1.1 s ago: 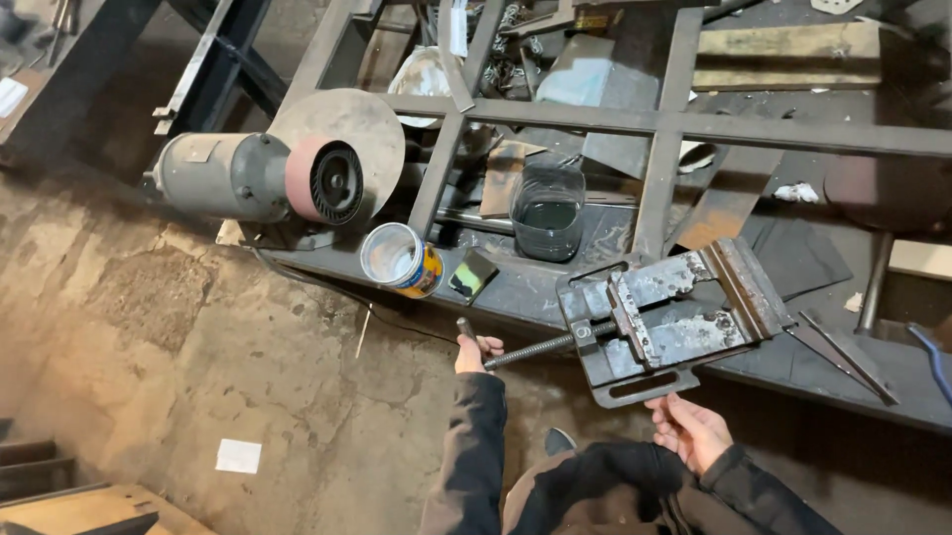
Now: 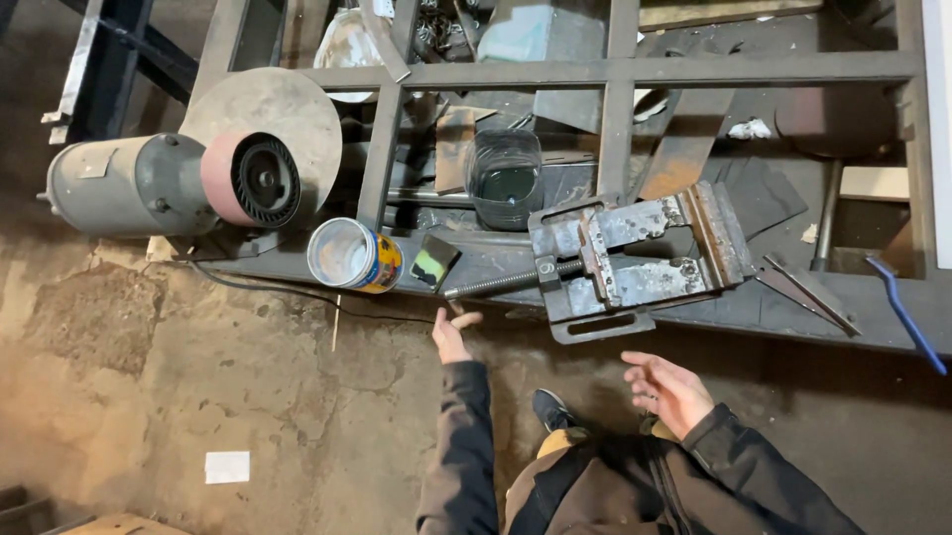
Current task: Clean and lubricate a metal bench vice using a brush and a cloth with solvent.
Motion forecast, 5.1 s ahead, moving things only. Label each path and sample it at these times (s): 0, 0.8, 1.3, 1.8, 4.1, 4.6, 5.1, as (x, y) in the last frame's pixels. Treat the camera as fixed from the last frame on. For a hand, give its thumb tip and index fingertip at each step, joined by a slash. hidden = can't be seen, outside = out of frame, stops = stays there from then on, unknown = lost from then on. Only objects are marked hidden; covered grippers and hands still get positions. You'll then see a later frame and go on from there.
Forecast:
metal bench vice with screw handle: (637, 263) (633, 254) (641, 259) (645, 259) (603, 318) (603, 318) (656, 305)
crumpled dirty white cloth: (750, 131) (750, 131) (750, 131) (750, 131) hidden hidden (766, 234)
left hand: (438, 316)/(449, 304) (425, 287)/(431, 295) (439, 301)/(433, 295) (417, 300)/(429, 296) unknown
right hand: (651, 360)/(628, 356) (658, 367)/(642, 366) (647, 369)/(633, 368) (634, 371)/(618, 369) (697, 199)/(711, 201) (714, 198)/(725, 199) (757, 243)/(767, 217)

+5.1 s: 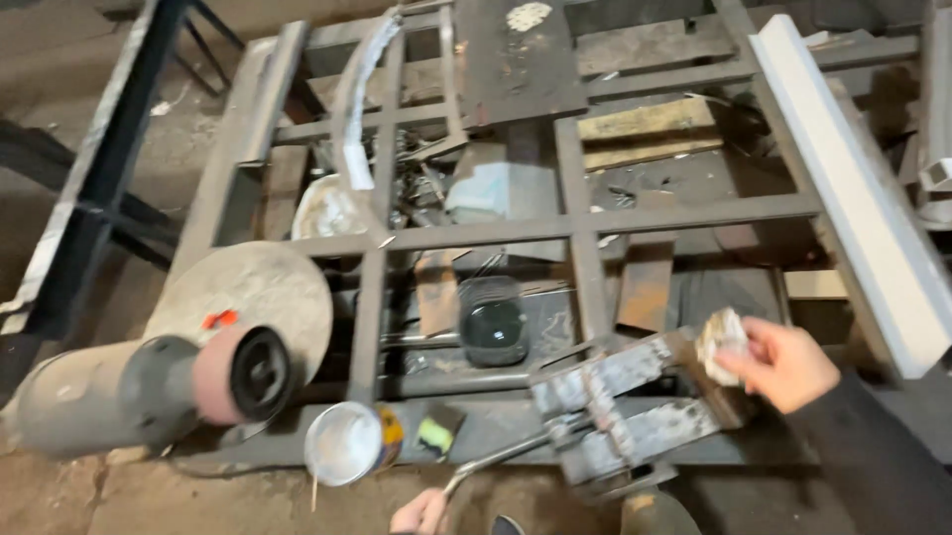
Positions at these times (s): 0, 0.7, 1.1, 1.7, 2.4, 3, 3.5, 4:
crumpled dirty white cloth: (721, 343) (583, 456) (592, 489) (621, 455) (569, 393) (578, 381) hidden hidden
left hand: (443, 499)/(452, 503) (439, 500)/(439, 485) (426, 492)/(430, 486) (426, 493)/(423, 479) (432, 481)/(436, 491) (443, 493)/(447, 489) unknown
right hand: (721, 363)/(723, 335) (589, 494)/(584, 470) (581, 522)/(586, 506) (610, 488)/(614, 468) (551, 376)/(565, 386) (568, 377)/(569, 373) unknown

